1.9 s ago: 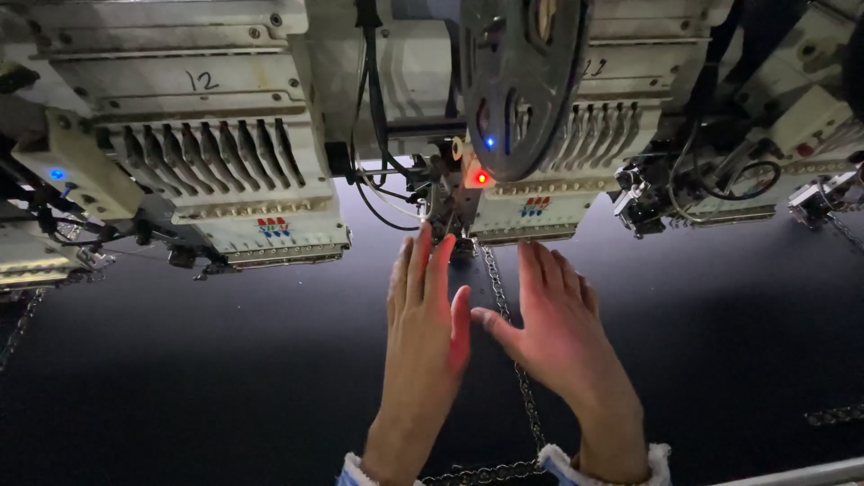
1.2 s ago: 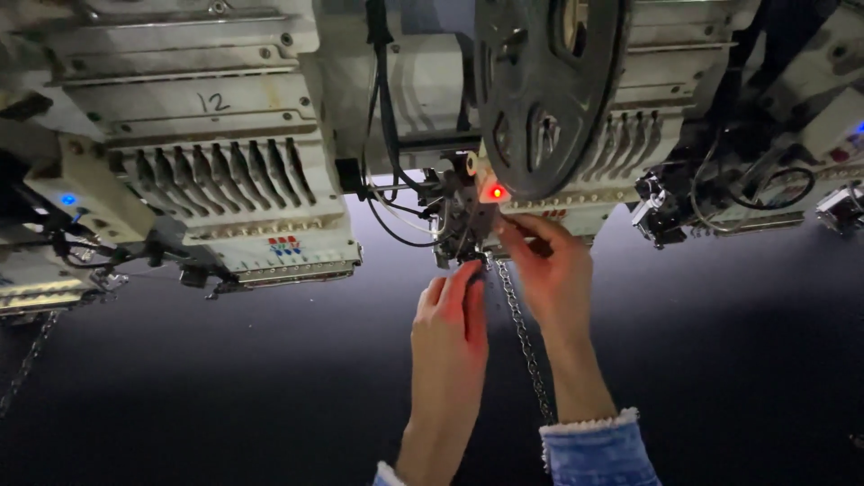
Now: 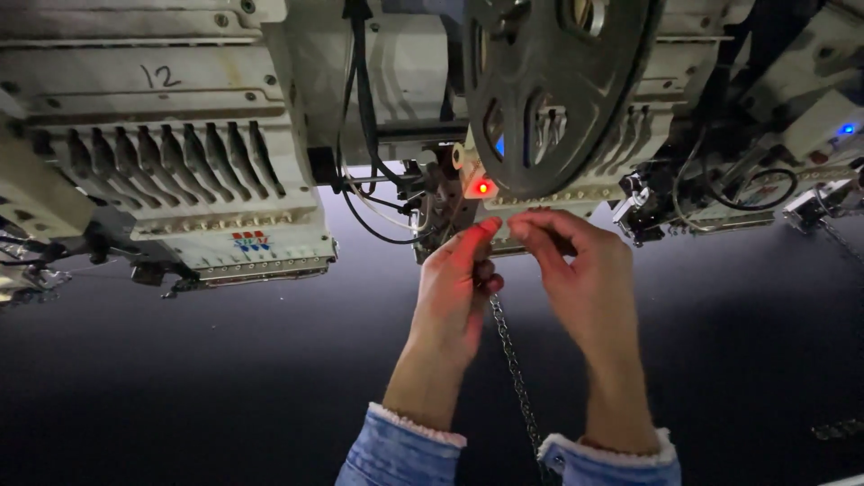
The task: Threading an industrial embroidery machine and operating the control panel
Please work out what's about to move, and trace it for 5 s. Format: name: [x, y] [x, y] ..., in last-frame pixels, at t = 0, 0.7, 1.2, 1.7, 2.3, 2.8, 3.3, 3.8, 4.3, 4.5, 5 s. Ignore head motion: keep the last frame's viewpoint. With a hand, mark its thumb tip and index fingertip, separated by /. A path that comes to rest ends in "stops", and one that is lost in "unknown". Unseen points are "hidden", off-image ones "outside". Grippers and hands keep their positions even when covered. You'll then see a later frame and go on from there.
thin embroidery thread: [505, 223] [508, 209] [507, 208] [504, 209] [492, 288] [487, 250] [482, 247] [489, 288] [498, 304] [479, 297] [478, 289]
left hand: [499, 219]/[498, 236] [494, 221]/[505, 221] [492, 226]/[498, 224] [497, 223]/[501, 223] [489, 287]/[487, 294] [476, 256]/[481, 273] [479, 249]/[474, 266] [491, 307]/[490, 318] [488, 276]/[492, 274] [477, 301]/[478, 297] [470, 286]/[470, 281]
right hand: [512, 227]/[516, 222] [519, 196]/[528, 193] [518, 194]/[526, 195] [509, 200]/[518, 194] [504, 301]/[498, 291] [504, 236]/[504, 232] [494, 241]/[492, 238] [491, 272]/[496, 265] [516, 355]/[509, 349] [488, 347]/[474, 257] [495, 299]/[488, 292]

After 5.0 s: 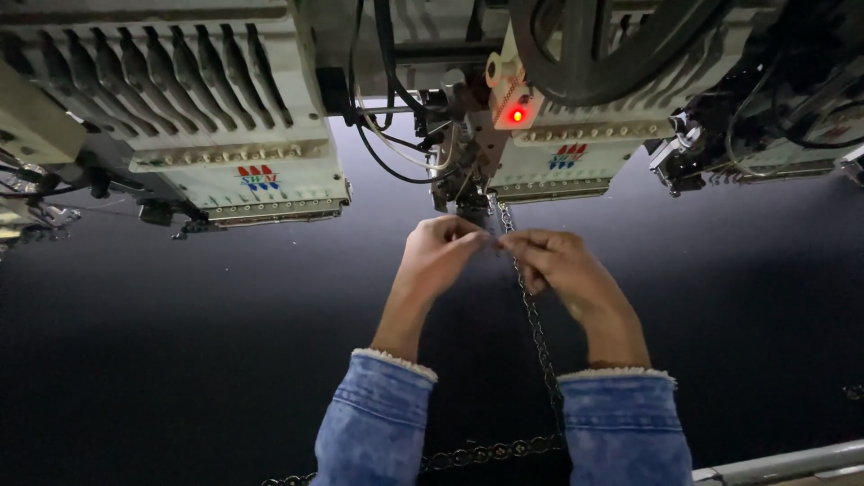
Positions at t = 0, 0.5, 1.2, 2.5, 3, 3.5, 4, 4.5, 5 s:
thin embroidery thread: [495, 240] [494, 230] [491, 233] [486, 212] [486, 215] [489, 215] [492, 213] [495, 204] [496, 204]
left hand: [487, 237]/[487, 232] [478, 212]/[486, 251] [480, 227]/[483, 230] [468, 224]/[464, 227] [471, 229]/[468, 227] [477, 232]/[480, 217] [479, 235]/[483, 214] [490, 226]/[492, 196] [496, 215]/[486, 205]
right hand: [513, 251]/[505, 245] [506, 237]/[508, 230] [502, 243]/[499, 230] [501, 217]/[507, 215] [502, 215]/[507, 214] [499, 216]/[506, 215] [499, 215]/[507, 214] [501, 208]/[507, 205] [505, 210]/[508, 204]

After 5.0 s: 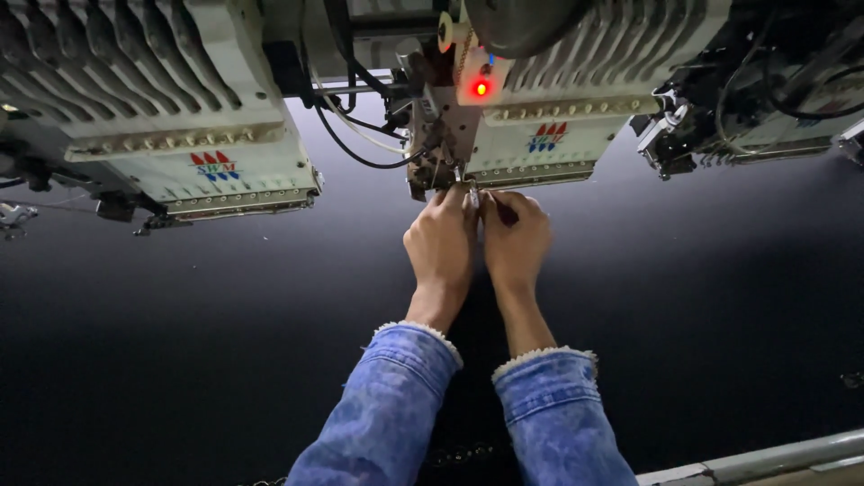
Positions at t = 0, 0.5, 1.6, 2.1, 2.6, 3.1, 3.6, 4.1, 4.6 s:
thin embroidery thread: [477, 193] [476, 191] [430, 218] [456, 236] [463, 232] [480, 244] [488, 244] [487, 239] hidden
left hand: [477, 204]/[466, 194] [477, 205]/[465, 190] [384, 243]/[384, 237] [440, 285]/[430, 268] [443, 276]/[452, 276] [476, 322]/[487, 316] [489, 297]/[498, 292] [485, 304]/[499, 301] [366, 476]/[385, 477]
right hand: [486, 199]/[488, 192] [491, 194]/[490, 192] [489, 230]/[477, 204] [488, 218]/[475, 193] [480, 221]/[473, 198] [485, 216]/[484, 200] [528, 172]/[514, 184] [502, 186]/[495, 183] [505, 377]/[503, 360]

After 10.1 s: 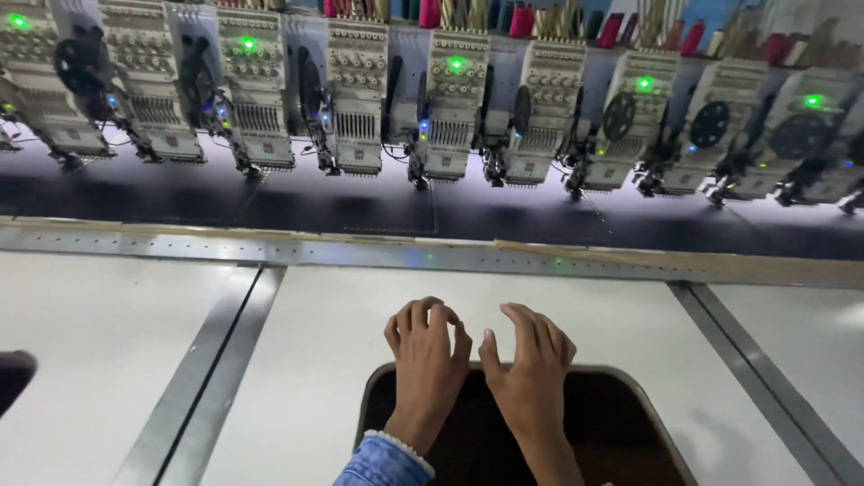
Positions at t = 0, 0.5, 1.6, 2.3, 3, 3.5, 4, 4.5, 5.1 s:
left hand: [457, 327]/[453, 323] [495, 219]/[489, 206] [577, 224]/[569, 212] [584, 218]/[575, 207] [578, 218]/[578, 214] [579, 218]/[578, 214] [579, 217]/[580, 212] [580, 213]/[580, 211] [493, 240]/[498, 239]
right hand: [488, 337]/[500, 310] [507, 229]/[513, 212] [593, 217]/[597, 213] [591, 204]/[592, 209] [589, 206]/[591, 206] [590, 203]/[590, 203] [588, 203]/[589, 201] [586, 213]/[582, 213] [490, 262]/[493, 262]

